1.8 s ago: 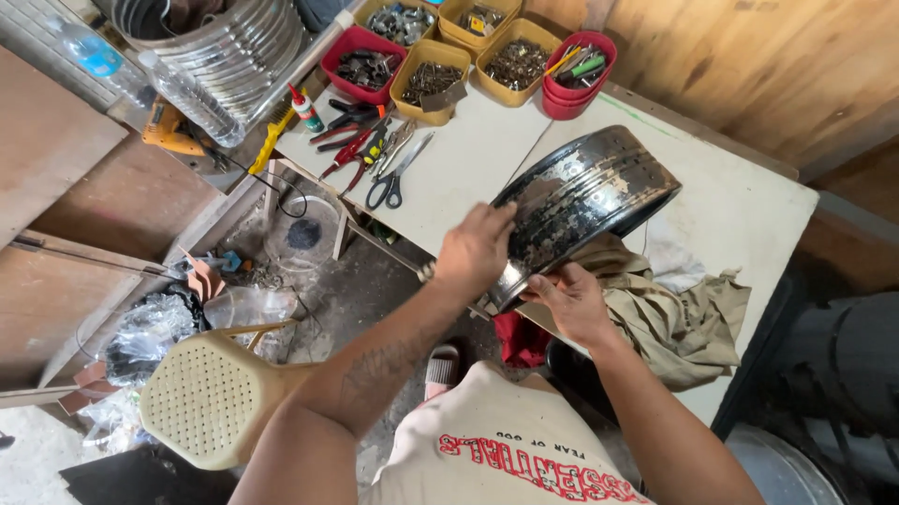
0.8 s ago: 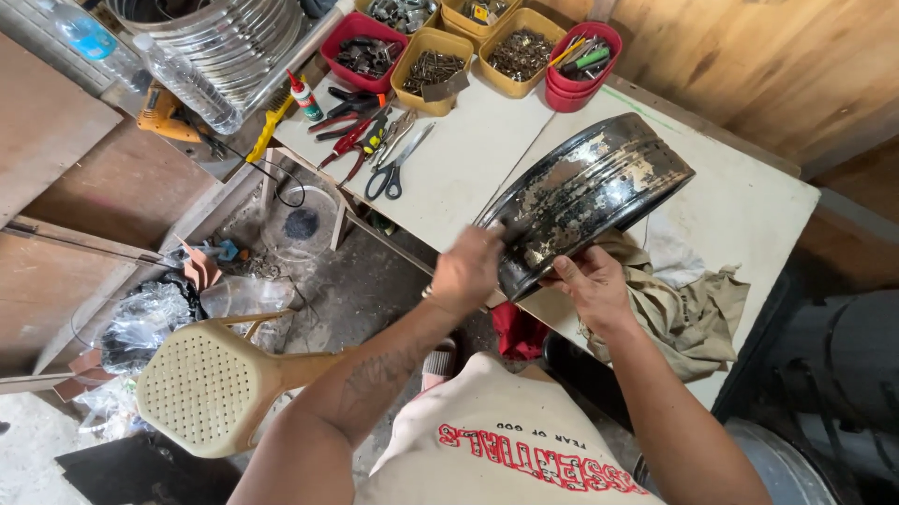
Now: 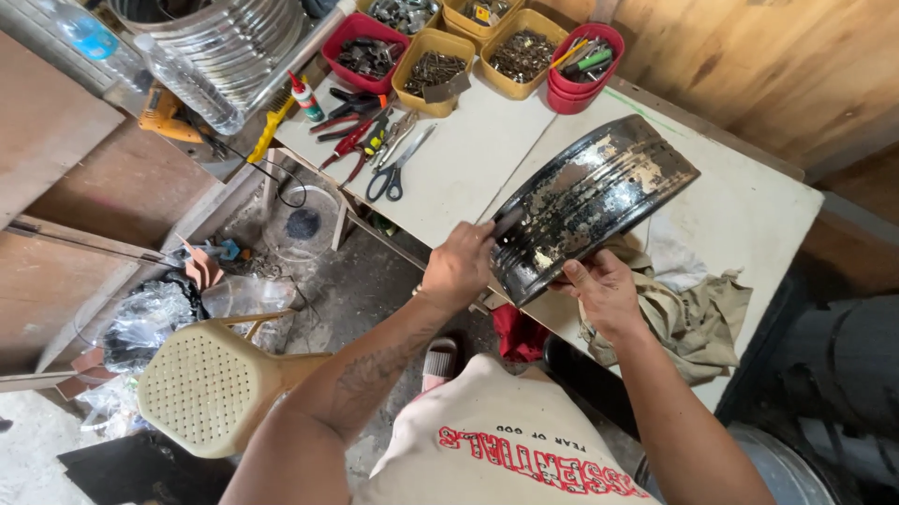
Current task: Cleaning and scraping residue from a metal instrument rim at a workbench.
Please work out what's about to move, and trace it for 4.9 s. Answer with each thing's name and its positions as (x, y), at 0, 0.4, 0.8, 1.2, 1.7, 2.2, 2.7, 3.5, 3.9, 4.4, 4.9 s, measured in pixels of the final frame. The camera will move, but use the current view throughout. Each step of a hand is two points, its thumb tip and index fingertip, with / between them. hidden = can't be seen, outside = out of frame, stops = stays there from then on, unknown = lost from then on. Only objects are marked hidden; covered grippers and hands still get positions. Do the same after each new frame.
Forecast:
small dark scraping knife: (504, 223) (518, 227) (534, 232) (537, 229) (540, 224) hidden hidden hidden hidden hidden (524, 206)
left hand: (494, 242)/(497, 226) (502, 226)/(503, 210) (531, 246)/(536, 225) (522, 225)/(526, 208) (531, 247)/(541, 226) (511, 241)/(516, 224) (512, 257)/(527, 236) (523, 215)/(531, 189) (533, 224)/(542, 199) (532, 242)/(553, 214) (516, 225)/(526, 199)
right hand: (570, 261)/(577, 273) (558, 257)/(566, 269) (560, 254)/(565, 267) (555, 261)/(561, 275) (557, 253)/(558, 265) (518, 337)/(528, 301) (552, 281)/(549, 282) (558, 266)/(553, 265) (551, 267)/(553, 279) (557, 261)/(554, 258) (559, 266)/(559, 268)

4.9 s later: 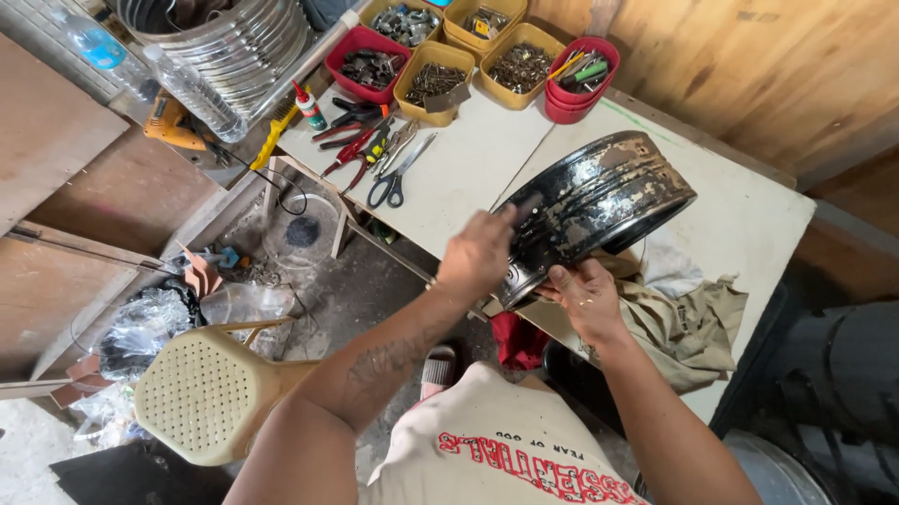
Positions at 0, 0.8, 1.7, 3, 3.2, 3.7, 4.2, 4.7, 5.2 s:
small dark scraping knife: (524, 210) hidden (532, 214) hidden hidden hidden hidden (547, 227) hidden
left hand: (516, 229)/(526, 203) (536, 269)/(546, 244) (520, 233)/(527, 210) (549, 270)/(561, 248) (511, 221)/(517, 201) (535, 272)/(543, 251) (524, 251)/(534, 230) (540, 251)/(550, 229) (528, 272)/(538, 248)
right hand: (558, 271)/(558, 273) (561, 260)/(562, 263) (572, 255)/(577, 270) (574, 255)/(573, 257) (567, 256)/(566, 265) (574, 247)/(577, 265) (585, 245)/(583, 261) (574, 250)/(576, 271) (586, 241)/(589, 254)

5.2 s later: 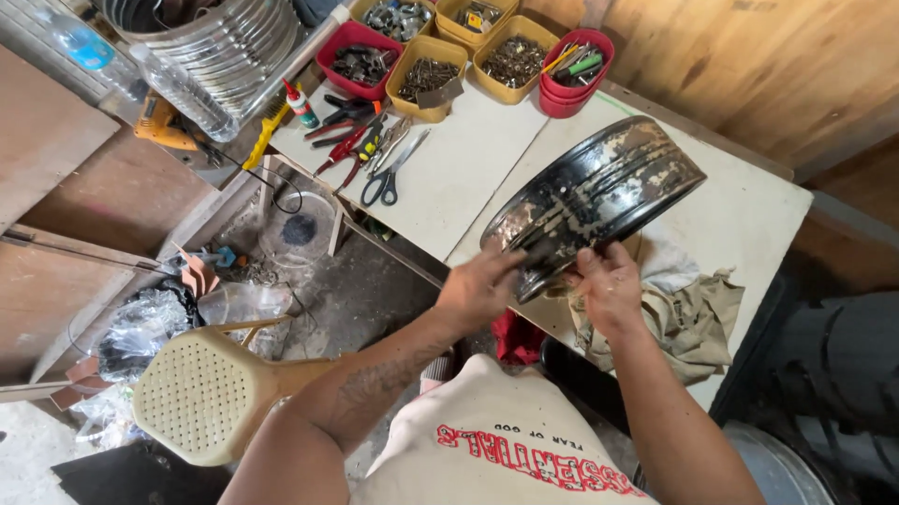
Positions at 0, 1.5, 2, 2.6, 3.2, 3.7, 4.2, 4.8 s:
left hand: (521, 273)/(530, 248) (501, 236)/(515, 212) (506, 247)/(512, 222) (513, 235)/(525, 215) (526, 262)/(537, 240) (519, 248)/(531, 221) (502, 271)/(512, 249) (508, 241)/(513, 218)
right hand: (578, 241)/(582, 253) (553, 273)/(552, 278) (555, 290)/(552, 278) (558, 276)/(557, 262) (554, 265)/(547, 258) (551, 266)/(543, 265) (591, 251)/(587, 252) (566, 271)/(569, 255)

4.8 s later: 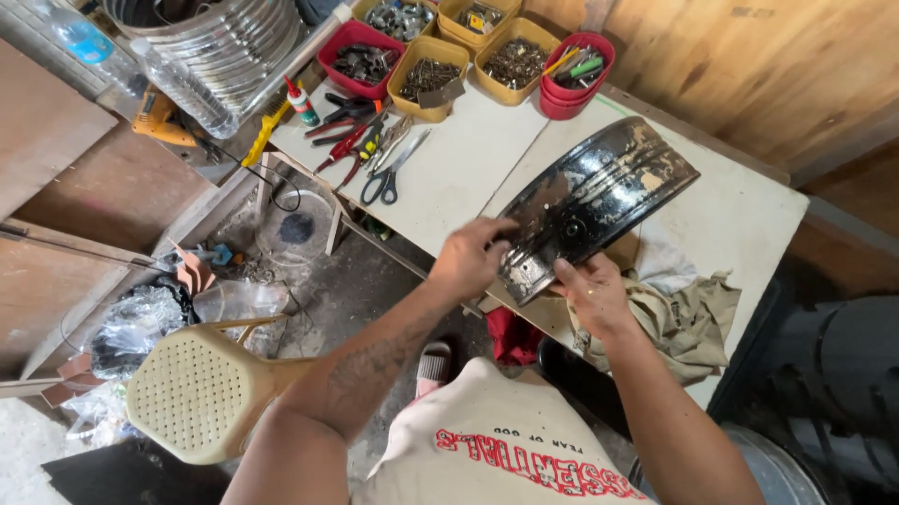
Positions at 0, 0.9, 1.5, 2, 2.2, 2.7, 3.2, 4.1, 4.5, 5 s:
small dark scraping knife: hidden (551, 244) hidden hidden hidden (437, 331) (399, 320) (312, 396) (307, 397) (328, 360)
crumpled beige and white rag bundle: (670, 311) (670, 311) (670, 311) (670, 311) (670, 311) (641, 314) (721, 468) (411, 397) (199, 400) (303, 367)
left hand: (510, 240)/(515, 217) (521, 262)/(530, 239) (509, 279)/(516, 262) (338, 381)/(359, 358) (318, 422)/(312, 420) (448, 353)/(439, 351) (407, 339)/(396, 336) (328, 419)/(328, 416) (310, 414)/(318, 416) (330, 390)/(327, 392)
right hand: (566, 271)/(569, 256) (584, 242)/(577, 224) (602, 244)/(590, 231) (604, 348)/(604, 329) (667, 320)/(678, 310) (655, 336)/(674, 321) (709, 439)/(718, 433) (527, 399)/(512, 380) (423, 380)/(431, 327) (448, 329)/(443, 299)

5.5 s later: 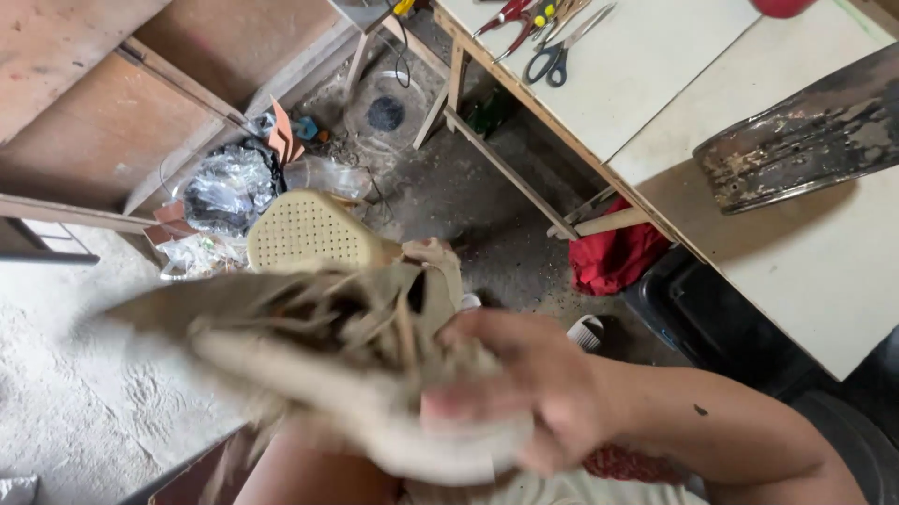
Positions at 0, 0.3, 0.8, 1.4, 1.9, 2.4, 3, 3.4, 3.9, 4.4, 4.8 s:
black metal drum shell with peeling paint: (808, 140) (808, 140) (808, 140) (808, 140) (808, 140) (808, 140) (808, 140) (808, 140) (808, 140) (860, 98) (707, 169)
small dark scraping knife: hidden hidden hidden hidden hidden hidden hidden hidden hidden (880, 17) (773, 96)
crumpled beige and white rag bundle: (330, 358) (340, 300) (536, 225) (632, 319) (596, 244) (526, 206) (671, 230) (436, 210) (803, 282) outside outside
left hand: (440, 277)/(434, 282) (448, 307)/(440, 313) (524, 256)/(501, 210) (531, 298)/(552, 271) (562, 314)/(595, 264) (492, 223)/(487, 198) (488, 249)/(486, 222) (448, 237)/(446, 222) (779, 286)/(806, 233) outside/(849, 73) (779, 143)/(746, 167)
right hand: (489, 421)/(453, 410) (455, 257)/(444, 241) (517, 230)/(514, 190) (647, 286)/(652, 283) (607, 279)/(622, 269) (566, 339)/(553, 324) (607, 332)/(607, 325) (618, 351)/(625, 349) (732, 302)/(752, 248) outside outside

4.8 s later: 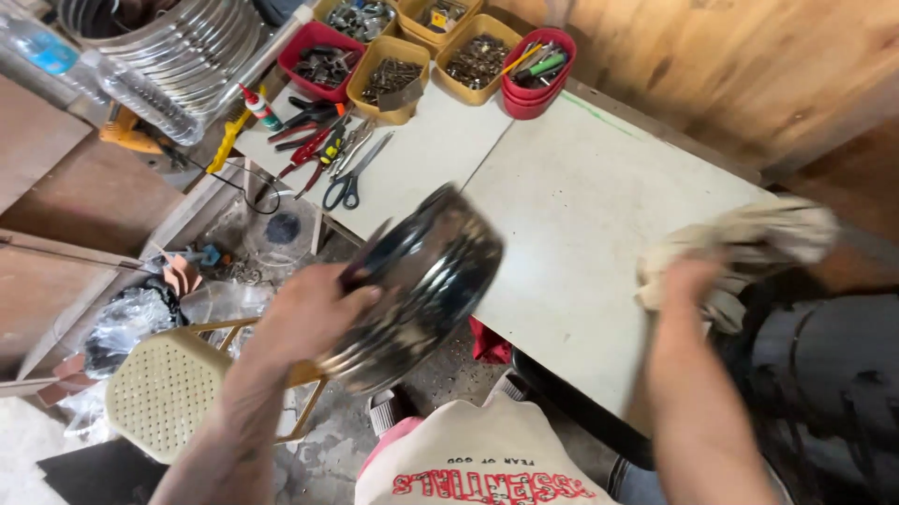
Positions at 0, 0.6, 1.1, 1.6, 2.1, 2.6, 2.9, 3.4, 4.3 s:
black metal drum shell with peeling paint: (410, 290) (180, 408) (216, 398) (211, 449) (224, 416) (338, 298) (418, 283) (514, 216) (518, 204)
small dark scraping knife: (365, 252) (76, 389) (117, 386) (122, 438) (147, 395) (264, 261) (350, 236) (461, 153) hidden
crumpled beige and white rag bundle: (730, 260) (448, 300) (694, 222) (454, 234) (480, 300) (708, 329) (764, 359) (602, 306) (592, 309)
left hand: (375, 291)/(372, 308) (126, 411)/(95, 459) (155, 410)/(155, 415) (157, 461)/(154, 468) (180, 418)/(164, 445) (290, 294)/(278, 291) (374, 268)/(360, 266) (473, 197)/(469, 198) (432, 208)/(443, 194)
right hand: (689, 253)/(708, 245) (477, 270)/(472, 254) (721, 238)/(748, 245) (447, 244)/(457, 248) (497, 254)/(490, 250) (830, 368)/(844, 367) (809, 400)/(844, 398) (583, 352)/(597, 335) (477, 258)/(483, 261)

